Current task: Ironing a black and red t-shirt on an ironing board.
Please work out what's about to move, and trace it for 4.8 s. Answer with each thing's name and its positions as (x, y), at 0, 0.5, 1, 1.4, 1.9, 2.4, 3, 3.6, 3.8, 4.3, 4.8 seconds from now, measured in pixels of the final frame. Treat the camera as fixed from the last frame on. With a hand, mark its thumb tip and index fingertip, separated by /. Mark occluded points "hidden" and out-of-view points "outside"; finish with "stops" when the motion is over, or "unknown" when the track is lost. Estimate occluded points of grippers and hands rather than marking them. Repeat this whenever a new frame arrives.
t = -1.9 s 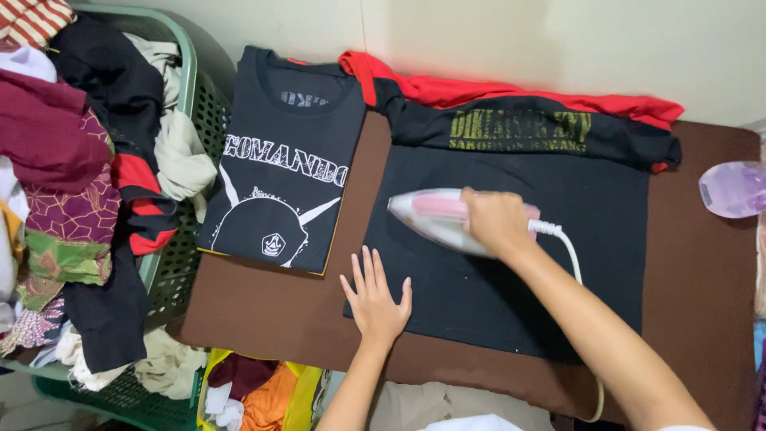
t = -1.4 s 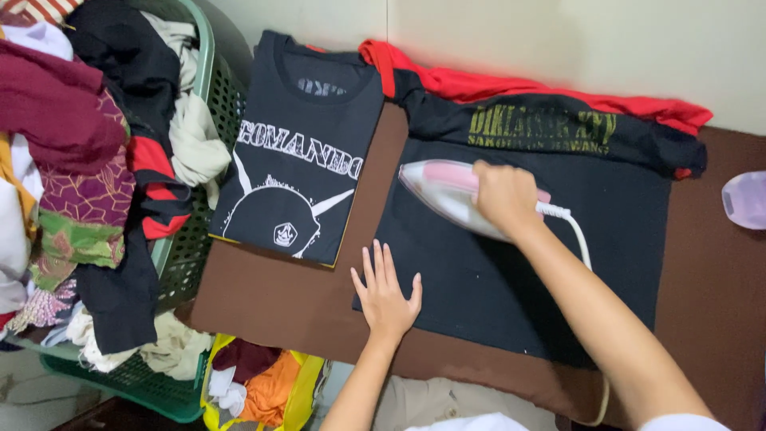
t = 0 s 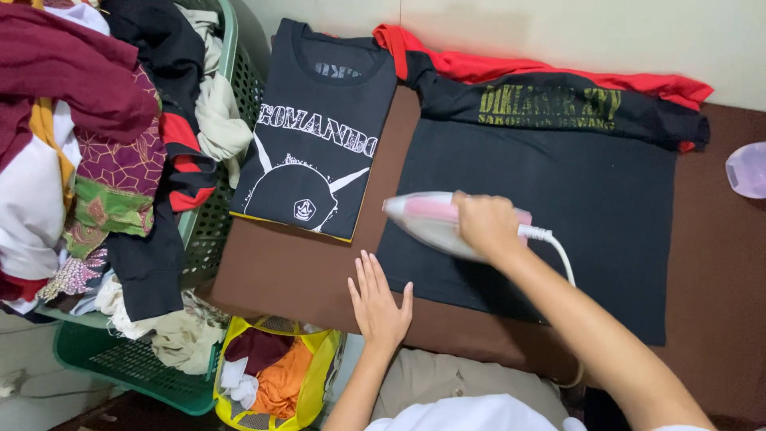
pink and white iron: (455, 224) (440, 258) (496, 246) (527, 312) (626, 269) (611, 213) (547, 195) (479, 158) (471, 190) (478, 200) (508, 249)
left hand: (408, 285)/(369, 256) (392, 285)/(354, 261) (414, 262)/(386, 234) (430, 244)/(414, 216) (444, 250)/(409, 218) (443, 248)/(409, 217) (443, 245)/(410, 213) (443, 244)/(409, 212) (443, 245)/(405, 215) (443, 245)/(403, 217) (430, 242)/(403, 217)
right hand: (463, 216)/(461, 210) (446, 250)/(442, 243) (506, 244)/(504, 228) (548, 317)/(543, 300) (648, 267)/(653, 257) (621, 206)/(630, 198) (560, 193)/(560, 177) (486, 149)/(487, 142) (478, 178)/(477, 168) (489, 191)/(485, 178) (523, 245)/(519, 227)

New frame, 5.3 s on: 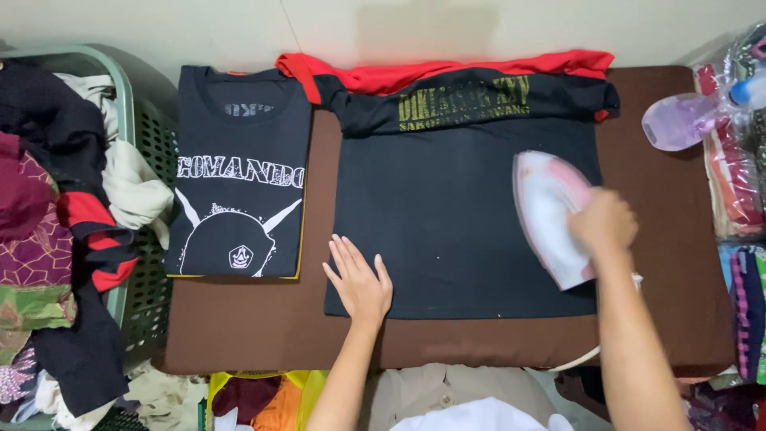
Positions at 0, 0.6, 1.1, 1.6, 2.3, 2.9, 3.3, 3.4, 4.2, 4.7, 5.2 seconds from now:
pink and white iron: (558, 218) (515, 211) (479, 256) (692, 257) stops
black and red t-shirt: (467, 186) (467, 186) (467, 186) (467, 186) (468, 225) (469, 212) (467, 229) (471, 221) (468, 234) (471, 228) (468, 239)
left hand: (377, 257)/(343, 237) (353, 275)/(343, 247) (341, 280)/(340, 256) (346, 277)/(341, 256) (331, 314)/(317, 301) (348, 353)/(334, 350) (329, 386)/(320, 385) (323, 383)/(316, 382) (327, 343)/(316, 352) (360, 216)/(335, 207) (378, 132)/(370, 112)
right hand: (571, 216)/(581, 206) (518, 210)/(523, 200) (501, 257)/(499, 244) (707, 244)/(750, 239) (625, 315)/(636, 310) (595, 356)/(619, 354) (612, 391)/(618, 387) (615, 389)/(617, 385) (625, 348)/(632, 366) (585, 216)/(606, 223) (567, 125)/(573, 119)

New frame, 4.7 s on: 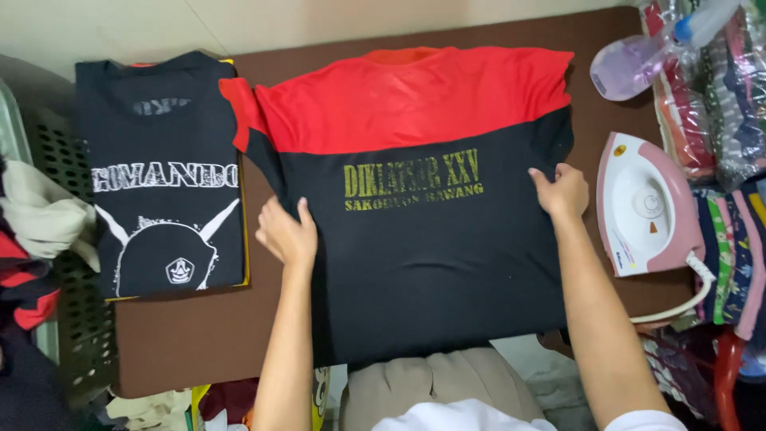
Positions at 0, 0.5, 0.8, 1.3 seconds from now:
black and red t-shirt: (421, 201) (419, 213) (411, 193) (418, 186)
left hand: (302, 205)/(273, 200) (306, 111)/(293, 90) (295, 94)/(294, 80) (420, 227)/(400, 187)
right hand: (536, 172)/(557, 175) (507, 78)/(514, 71) (485, 54)/(491, 53) (508, 152)/(511, 127)

